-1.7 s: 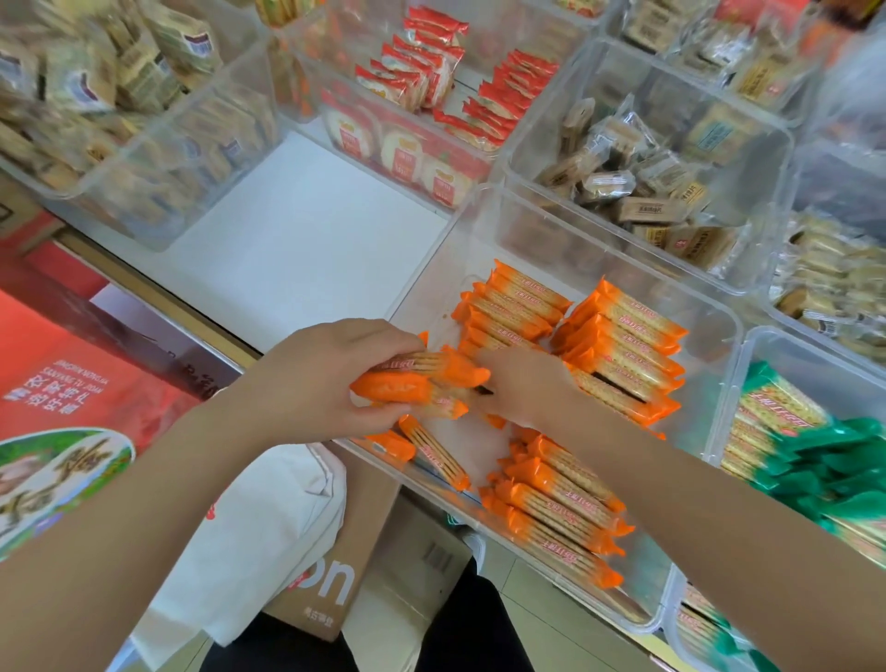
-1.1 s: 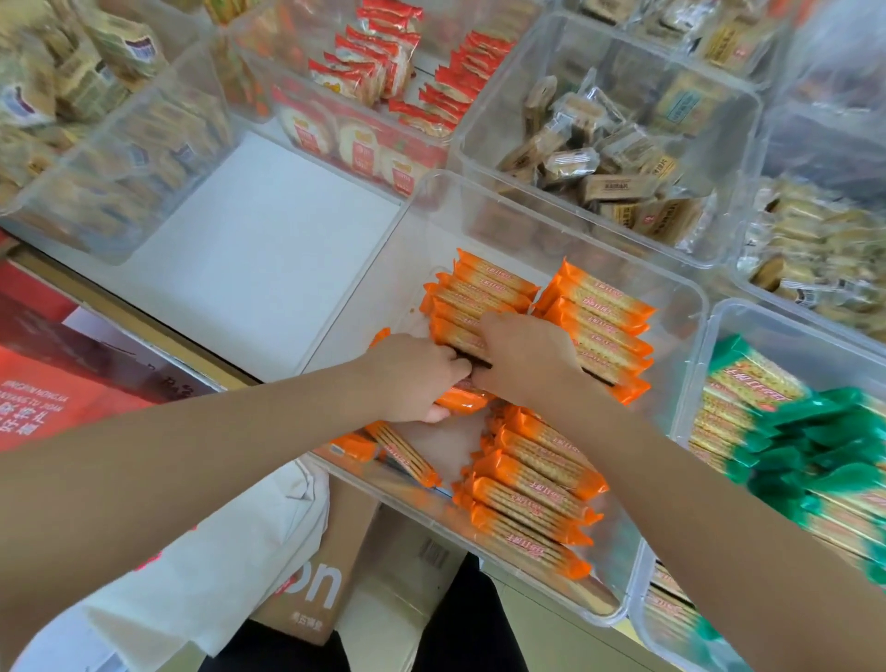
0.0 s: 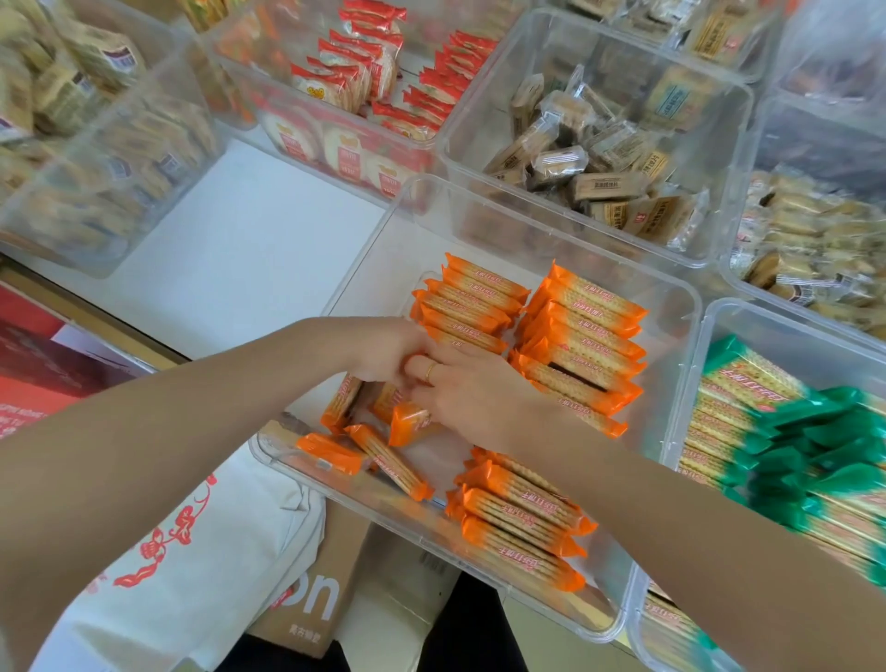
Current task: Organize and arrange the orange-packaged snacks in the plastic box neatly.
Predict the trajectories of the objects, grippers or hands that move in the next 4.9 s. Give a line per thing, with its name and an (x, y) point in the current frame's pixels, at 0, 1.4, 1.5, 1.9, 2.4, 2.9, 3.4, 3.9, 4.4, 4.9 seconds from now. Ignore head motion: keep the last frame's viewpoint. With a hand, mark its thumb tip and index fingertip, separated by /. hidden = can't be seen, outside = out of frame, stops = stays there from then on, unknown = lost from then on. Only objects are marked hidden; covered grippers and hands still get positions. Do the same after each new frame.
small stack of orange snack packets: (342, 402) (374, 363) (376, 361) (389, 351) (361, 342) (337, 353) (362, 442) (296, 439) (244, 420) (288, 404)
orange cracker packet: (389, 461) (389, 461) (389, 461) (389, 461) (389, 461) (389, 461) (389, 461) (389, 461) (397, 455) (395, 390)
right hand: (460, 430)/(439, 417) (403, 400)/(404, 335) (411, 394)/(412, 344) (448, 406)/(437, 352) (413, 350)/(464, 319) (455, 372)/(456, 349) (405, 371)/(383, 387) (365, 386)/(363, 393) (384, 432)/(394, 422) (391, 396)/(398, 367)

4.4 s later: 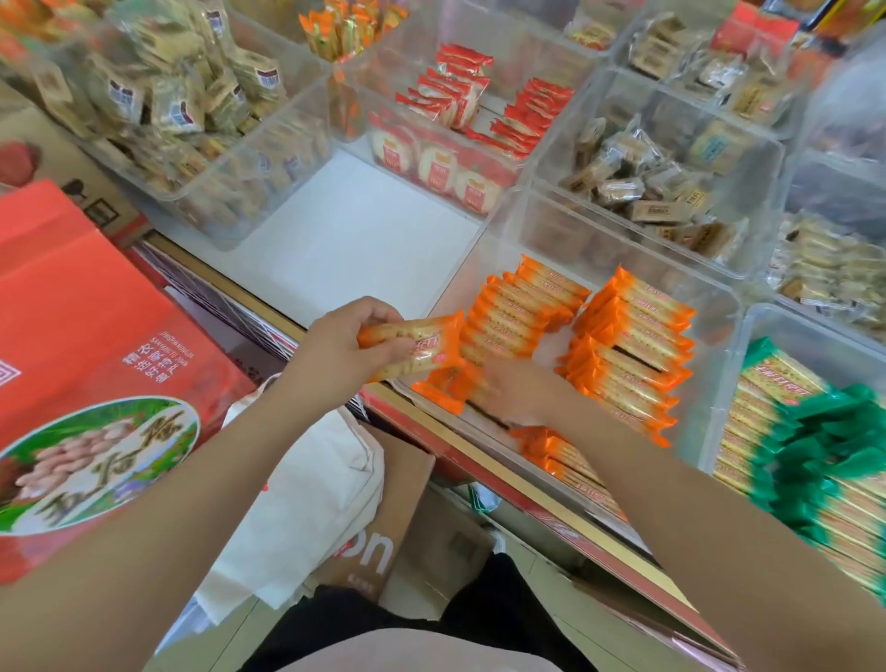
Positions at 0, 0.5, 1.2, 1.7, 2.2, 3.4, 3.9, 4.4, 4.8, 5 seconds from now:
small stack of orange snack packets: (413, 344) (450, 330) (406, 313) (458, 343) (473, 409) (482, 373) (472, 394) (476, 396) (487, 389) (478, 385)
orange cracker packet: (482, 410) (521, 335) hidden hidden hidden hidden hidden hidden hidden hidden
orange cracker packet: (438, 396) (438, 396) (428, 392) (479, 403) (506, 394) (467, 413) stops
left hand: (412, 334)/(406, 321) (462, 277)/(475, 295) (403, 315)/(395, 276) (464, 362)/(484, 314) (472, 412)/(495, 395) (476, 368)/(487, 357) unknown
right hand: (474, 389)/(477, 385) (518, 338)/(523, 319) (429, 393)/(427, 382) (509, 391)/(488, 377) (533, 376)/(494, 355) (545, 337)/(540, 377) (490, 413)/(493, 388) (507, 404)/(501, 371) (538, 362)/(538, 340) (510, 339)/(508, 338)

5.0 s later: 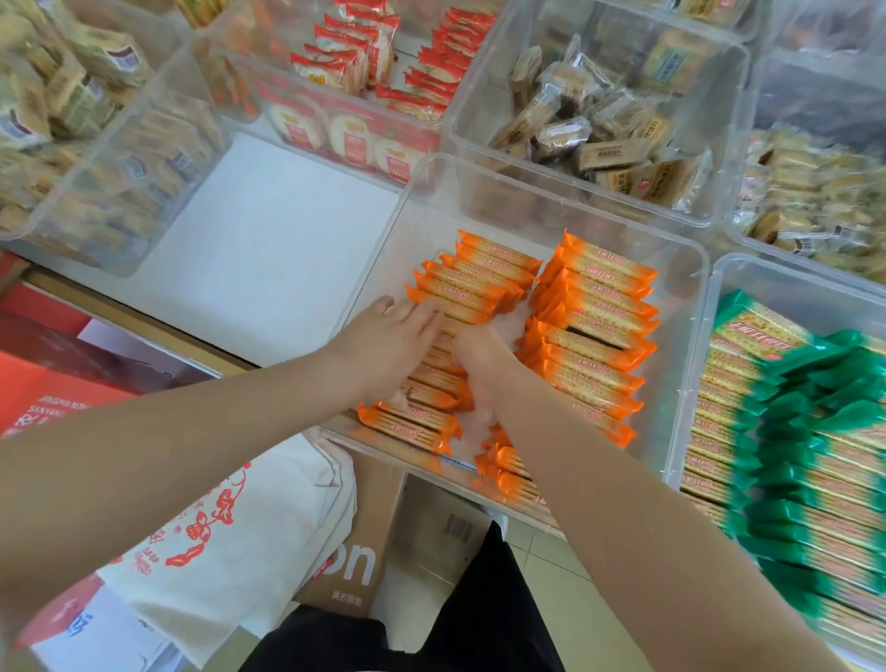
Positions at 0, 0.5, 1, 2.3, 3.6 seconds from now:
left hand: (407, 401)/(441, 305) (440, 333)/(466, 276) (458, 352)/(462, 268) (435, 485)/(445, 463) (602, 553)/(594, 511)
right hand: (452, 336)/(446, 338) (483, 311)/(514, 279) (499, 285)/(505, 264) (498, 452)/(496, 424) (666, 497)/(670, 463)

